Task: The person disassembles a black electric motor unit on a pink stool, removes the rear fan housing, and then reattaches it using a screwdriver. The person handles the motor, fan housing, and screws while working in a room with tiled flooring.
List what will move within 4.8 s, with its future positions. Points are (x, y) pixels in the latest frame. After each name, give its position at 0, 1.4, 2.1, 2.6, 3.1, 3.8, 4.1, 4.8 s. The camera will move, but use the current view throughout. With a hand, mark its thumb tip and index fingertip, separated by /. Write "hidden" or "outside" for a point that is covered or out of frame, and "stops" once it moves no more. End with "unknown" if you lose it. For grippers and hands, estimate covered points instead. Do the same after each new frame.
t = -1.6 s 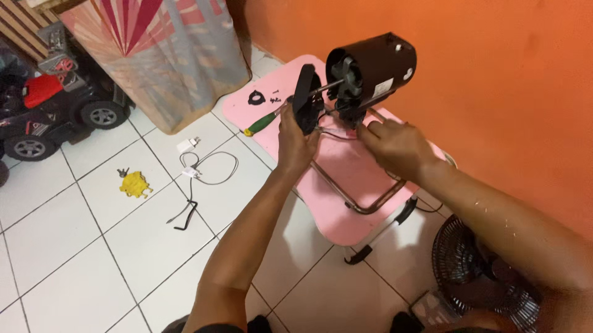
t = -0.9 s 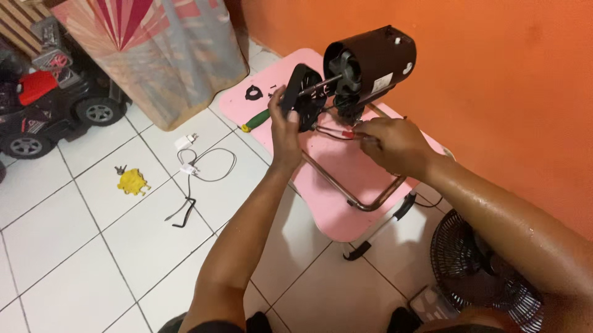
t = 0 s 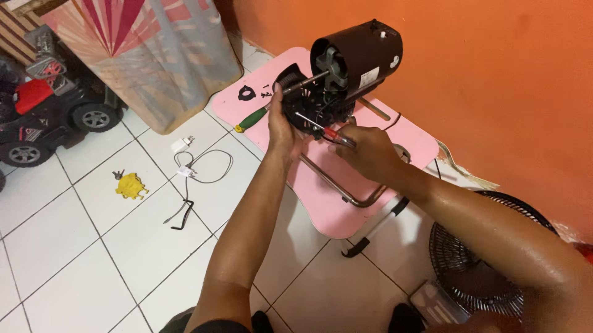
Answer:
red-handled screwdriver: (331, 133) (355, 116) (351, 121) (350, 121) (347, 123) stops
right hand: (332, 152)/(341, 145) (366, 124)/(372, 114) (363, 126)/(365, 119) (364, 127)/(362, 119) (354, 130)/(351, 122) (357, 132)/(357, 111) (350, 128)/(348, 126) (369, 128)/(372, 126)

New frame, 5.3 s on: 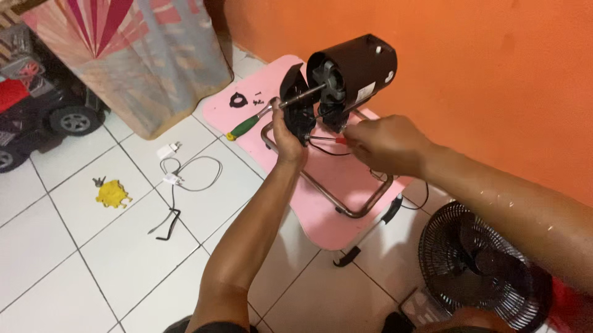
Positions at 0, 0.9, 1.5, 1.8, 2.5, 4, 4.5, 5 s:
black plastic motor cover: (296, 104) (300, 107) (300, 104) (299, 99) (292, 106) (297, 114) (296, 119) (291, 115)
red-handled screwdriver: (341, 141) (340, 140) (337, 138) (340, 137) (329, 139) (410, 123) (394, 145) (402, 144)
left hand: (278, 106)/(299, 98) (279, 108)/(297, 100) (279, 105)/(295, 99) (280, 101)/(295, 98) (260, 106)/(290, 96) (284, 111)/(287, 115) (285, 118)/(274, 109) (300, 124)/(269, 105)
right hand: (354, 144)/(356, 140) (362, 151)/(350, 139) (357, 152)/(347, 140) (351, 140)/(345, 139) (326, 151)/(328, 144) (402, 130)/(407, 128) (391, 155)/(396, 150) (396, 151)/(403, 144)

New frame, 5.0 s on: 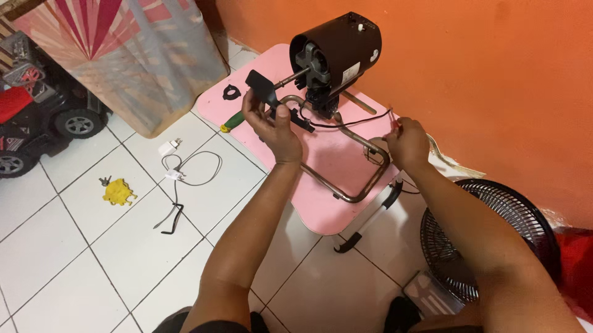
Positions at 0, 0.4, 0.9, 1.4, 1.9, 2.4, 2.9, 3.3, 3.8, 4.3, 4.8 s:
black plastic motor cover: (273, 100) (273, 104) (270, 103) (261, 103) (260, 98) (251, 95) (269, 73) (286, 70) (291, 67) (302, 66) (302, 66)
red-handled screwdriver: (395, 124) (346, 149) (324, 148) (334, 139) stops
left hand: (282, 108)/(252, 91) (265, 106)/(248, 91) (280, 116)/(244, 92) (264, 117)/(232, 91) (251, 109)/(227, 80) (234, 116)/(216, 78) (280, 85)/(241, 61) (294, 86)/(265, 56) (300, 92)/(261, 60) (319, 104)/(278, 70) (320, 102)/(279, 64)
right hand: (390, 132)/(397, 123) (358, 163)/(349, 151) (337, 154)/(333, 149) (328, 57)/(370, 13) (322, 77)/(370, 20) (318, 84)/(365, 21) (324, 81)/(371, 22) (325, 81)/(370, 22) (306, 110)/(311, 99) (315, 109)/(324, 99) (343, 80)/(390, 31)

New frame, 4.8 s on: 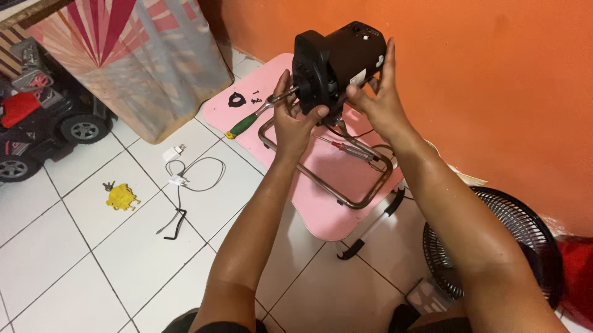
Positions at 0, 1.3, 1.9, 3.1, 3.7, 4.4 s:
left hand: (327, 109)/(288, 72) (326, 103)/(290, 64) (317, 98)/(286, 64) (304, 86)/(283, 68) (309, 88)/(286, 67) (300, 87)/(284, 68)
right hand: (349, 88)/(395, 42) (346, 89)/(394, 51) (340, 109)/(393, 60) (333, 106)/(388, 57) (335, 101)/(388, 57) (324, 108)/(387, 53)

